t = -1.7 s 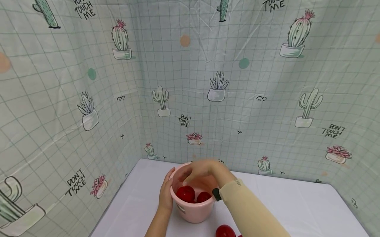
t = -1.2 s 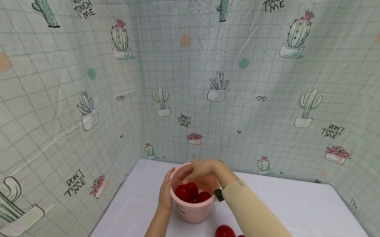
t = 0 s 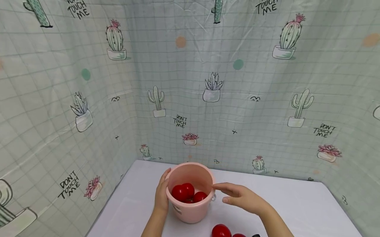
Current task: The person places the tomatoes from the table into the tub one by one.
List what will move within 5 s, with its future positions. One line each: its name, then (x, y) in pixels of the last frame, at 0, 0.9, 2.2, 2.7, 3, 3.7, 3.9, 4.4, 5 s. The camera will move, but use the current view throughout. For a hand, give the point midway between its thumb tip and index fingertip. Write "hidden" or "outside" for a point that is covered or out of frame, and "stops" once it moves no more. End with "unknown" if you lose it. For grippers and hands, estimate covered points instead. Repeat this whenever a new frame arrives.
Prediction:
red tomato: (239, 235) (239, 235) (239, 235) (241, 235) (242, 234) (243, 228) (242, 226) (241, 216) (240, 205)
right hand: (220, 190) (237, 226) (236, 234) (238, 234) (239, 233) (240, 222) (239, 220) (238, 210) (237, 199)

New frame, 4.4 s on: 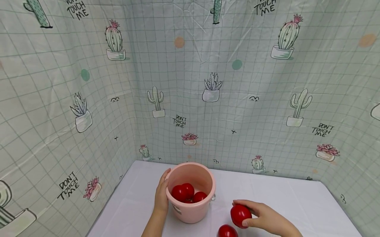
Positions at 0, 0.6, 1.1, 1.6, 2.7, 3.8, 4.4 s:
red tomato: (241, 216) (240, 204) (238, 198) (233, 191) (210, 181) (186, 177) (179, 181)
right hand: (238, 210) (237, 198) (235, 193) (230, 187) (208, 177) (183, 174) (175, 179)

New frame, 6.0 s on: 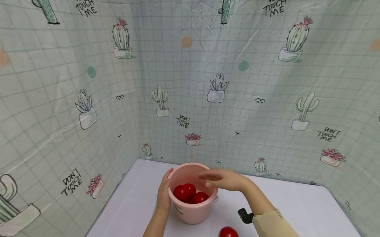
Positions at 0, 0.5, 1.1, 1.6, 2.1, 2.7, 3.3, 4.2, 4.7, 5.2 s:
red tomato: (229, 233) (229, 233) (229, 233) (229, 233) (229, 234) (230, 230) (231, 219) (228, 192) (222, 182) (213, 176)
right hand: (203, 179) (228, 197) (225, 222) (224, 233) (225, 233) (225, 229) (227, 215) (225, 189) (219, 179) (210, 173)

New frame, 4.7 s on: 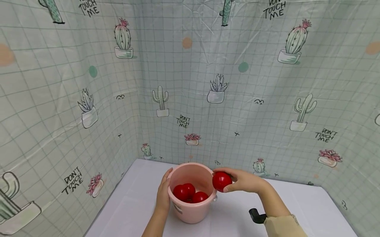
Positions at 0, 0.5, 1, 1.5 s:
red tomato: (222, 181) (213, 175) (201, 175) (192, 176)
right hand: (218, 179) (210, 173) (198, 172) (189, 175)

